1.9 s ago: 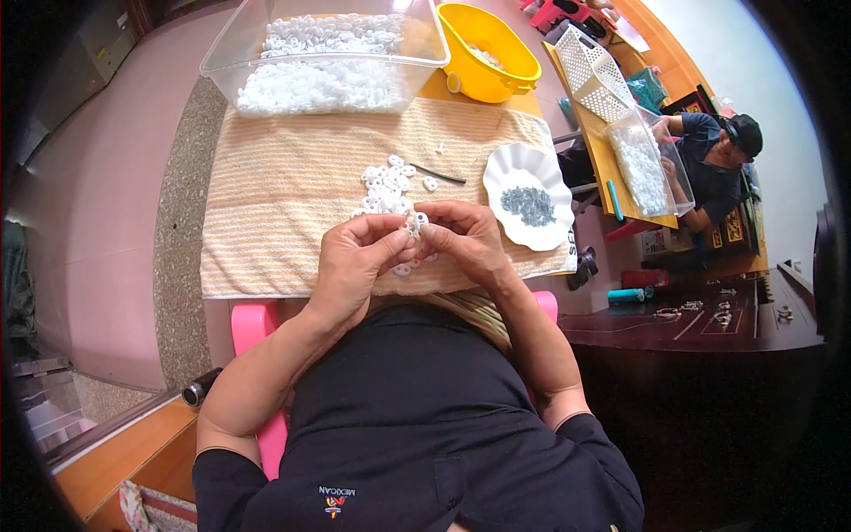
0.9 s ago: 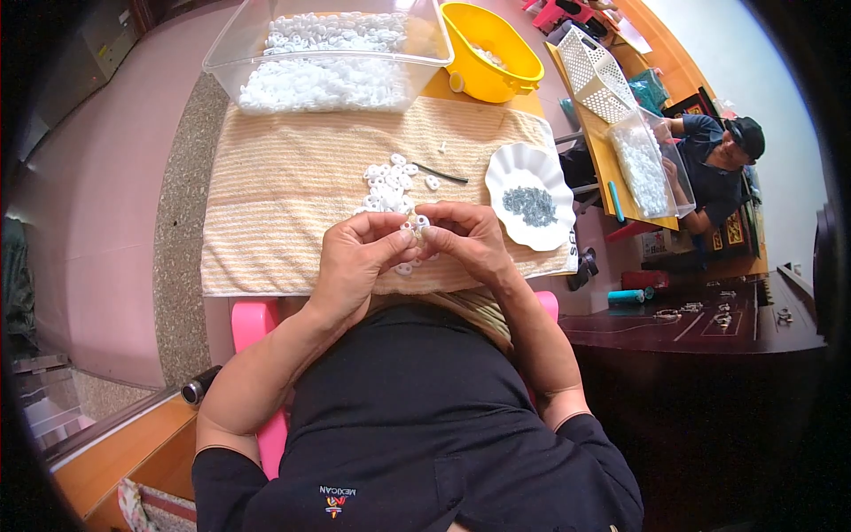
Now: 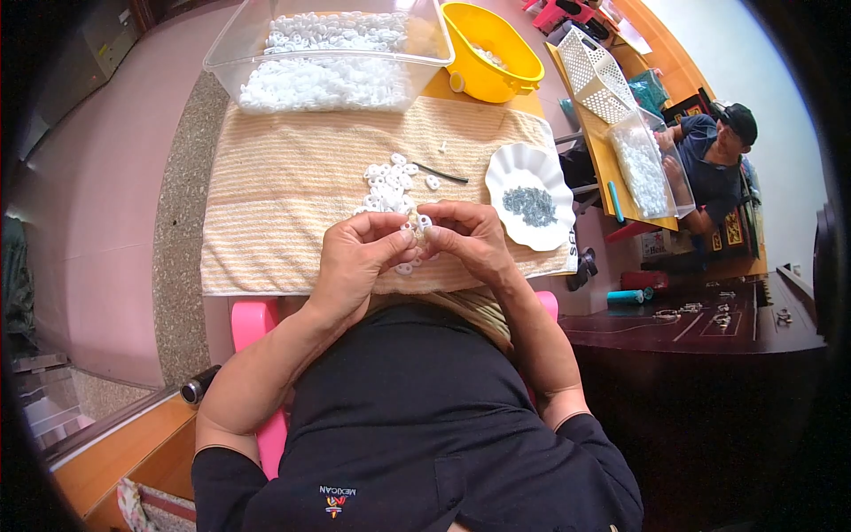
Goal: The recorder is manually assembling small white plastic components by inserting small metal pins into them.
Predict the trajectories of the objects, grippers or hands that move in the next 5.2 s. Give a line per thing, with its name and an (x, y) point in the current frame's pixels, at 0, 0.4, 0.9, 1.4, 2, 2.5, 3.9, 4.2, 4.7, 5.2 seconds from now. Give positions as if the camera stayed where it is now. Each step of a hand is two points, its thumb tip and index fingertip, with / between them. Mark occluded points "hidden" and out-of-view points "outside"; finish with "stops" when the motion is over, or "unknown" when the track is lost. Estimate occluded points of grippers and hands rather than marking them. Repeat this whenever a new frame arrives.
white two-hole plastic housing: (424, 222) (421, 223) (421, 225) (421, 226) (419, 228) (418, 232) (421, 235) stops
left hand: (409, 234)/(409, 222) (408, 233)/(412, 223) (406, 232)/(413, 223) (406, 231)/(413, 221) (407, 232)/(413, 226) (406, 234)/(412, 230) (402, 236)/(410, 230) (406, 236)/(408, 232) (410, 242)/(408, 244) (411, 239)/(413, 240)

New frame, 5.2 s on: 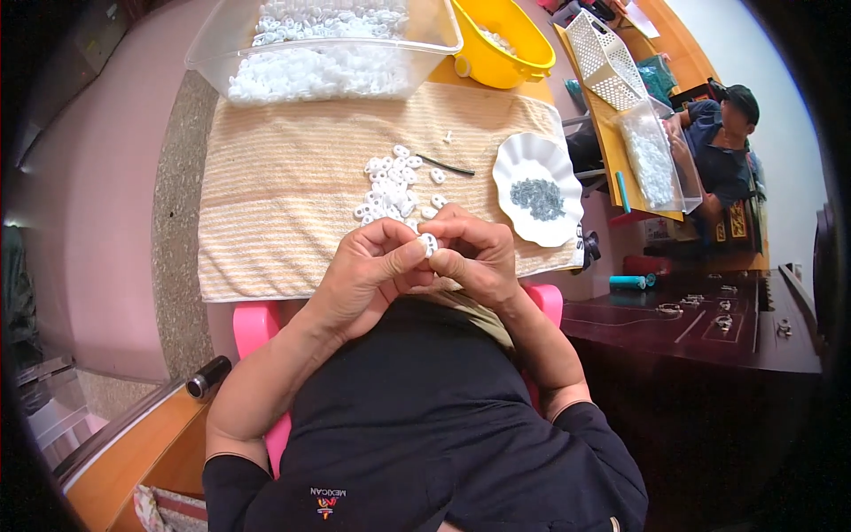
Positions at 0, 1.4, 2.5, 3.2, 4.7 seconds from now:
left hand: (416, 244)/(418, 244) (417, 245)/(418, 245) (406, 228)/(413, 234) (405, 225)/(410, 232) (349, 186)/(355, 191)
right hand: (430, 261)/(420, 230) (425, 270)/(428, 234) (429, 255)/(433, 219) (529, 50)/(539, 40) (427, 219)/(423, 208)

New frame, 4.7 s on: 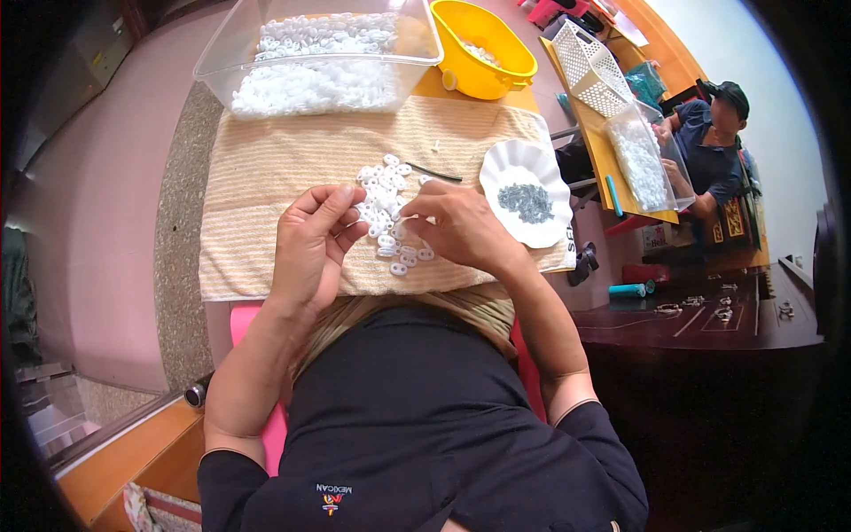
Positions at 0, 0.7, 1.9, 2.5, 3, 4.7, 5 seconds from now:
small white plastic insert: hidden hidden (401, 236) (417, 251) (417, 252) (422, 258) (422, 257)
left hand: (341, 189)/(347, 194) (343, 190)/(349, 192) (394, 225)/(395, 230) (410, 249)/(405, 245) (412, 252)/(414, 237) (421, 260)/(421, 251) (420, 260)/(421, 251)
right hand: (417, 222)/(413, 213) (394, 230)/(401, 226) (411, 239)/(410, 229) (422, 250)/(412, 244) (484, 215)/(482, 203) (509, 203)/(507, 197) (513, 208)/(509, 203)

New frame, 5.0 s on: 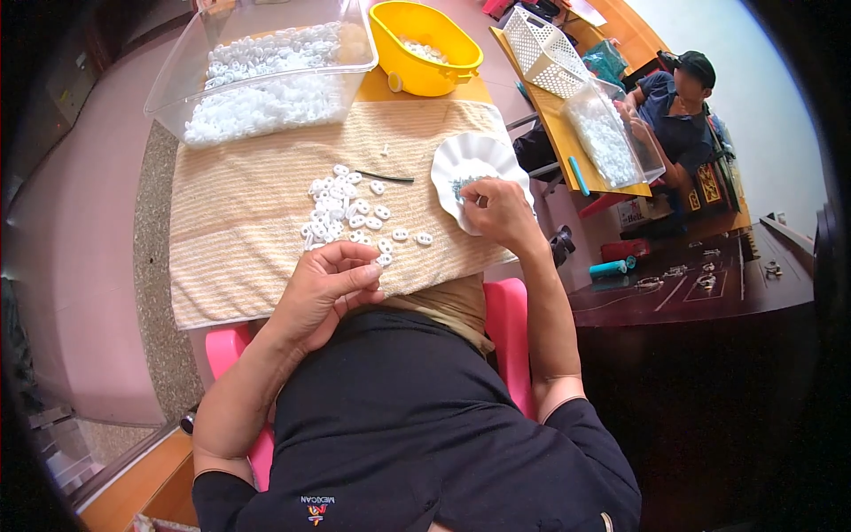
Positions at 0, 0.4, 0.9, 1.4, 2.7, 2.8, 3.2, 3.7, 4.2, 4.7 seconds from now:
small metal spring pin: hidden hidden hidden (465, 200) (389, 268) (389, 268) (383, 267) hidden hidden hidden
left hand: (375, 267)/(376, 257) (376, 268)/(376, 258) (378, 269)/(378, 260) (378, 271)/(382, 261) (381, 269)/(384, 273) (380, 266)/(383, 271) (379, 263)/(384, 266) (374, 260)/(381, 261) (373, 260)/(376, 251) (374, 261)/(377, 254)
right hand: (471, 202)/(467, 197) (474, 205)/(467, 196) (475, 200)/(471, 194) (471, 202)/(471, 198) (398, 277)/(399, 268) (396, 275)/(397, 266) (391, 270)/(387, 259) (391, 265)/(385, 258) (396, 255)/(392, 251) (396, 257)/(389, 256)

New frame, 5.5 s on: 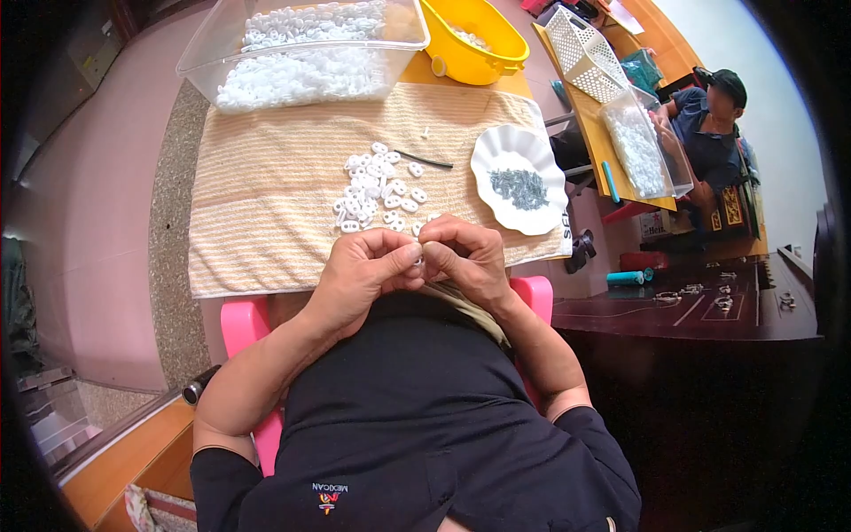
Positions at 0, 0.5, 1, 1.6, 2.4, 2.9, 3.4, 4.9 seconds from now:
small white plastic insert: (419, 255) (419, 245) (416, 244) (414, 244) (415, 245) (417, 249) (419, 251) (377, 209)
left hand: (414, 246)/(419, 251) (410, 244)/(417, 239) (410, 243)/(414, 236) (409, 243)/(412, 237) (409, 244)/(414, 241) (413, 251)/(417, 243) (418, 252)/(420, 246) (369, 213)/(369, 202)
right hand: (429, 247)/(423, 244) (431, 243)/(424, 238) (428, 244)/(421, 241) (428, 243)/(420, 242) (427, 245)/(420, 249) (428, 248)/(424, 256) (427, 248)/(425, 263) (405, 206)/(400, 197)

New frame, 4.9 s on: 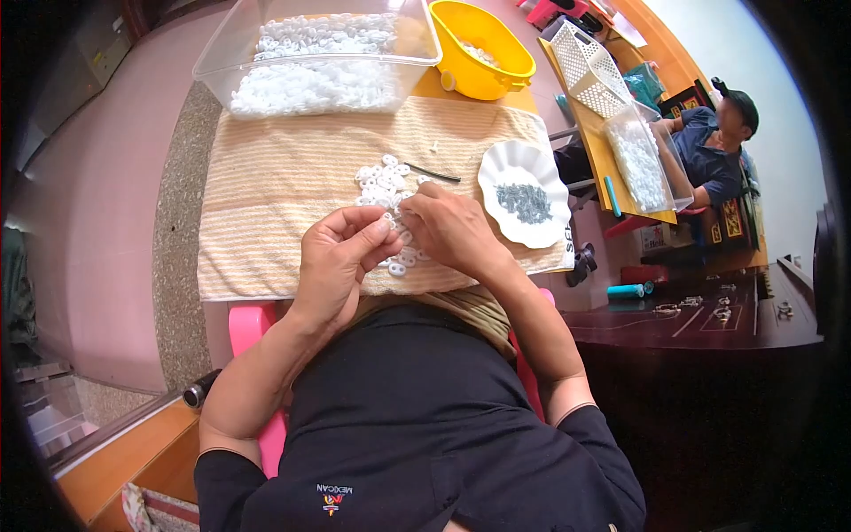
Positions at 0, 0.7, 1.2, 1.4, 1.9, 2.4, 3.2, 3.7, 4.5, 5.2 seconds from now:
small white plastic insert: (388, 219) (391, 221) (397, 227) (398, 227) (399, 229) (402, 231) (404, 235) stops
white two-hole plastic housing: hidden (403, 230) (405, 230) (404, 230) (410, 238) (417, 229) (421, 225) (420, 227) (419, 229) (413, 235)
left hand: (380, 223)/(380, 212) (382, 225)/(384, 216) (386, 228)/(388, 218) (386, 228)/(387, 218) (387, 228)/(389, 217) (390, 229)/(393, 221) (398, 235)/(400, 226) stops
right hand: (414, 218)/(408, 209) (416, 226)/(411, 218) (413, 238)/(407, 224) (414, 239)/(409, 226) (417, 247)/(401, 231) (422, 242)/(411, 220) (426, 237)/(416, 214) (424, 238)/(415, 216) (423, 242)/(414, 217) (418, 247)/(408, 224)

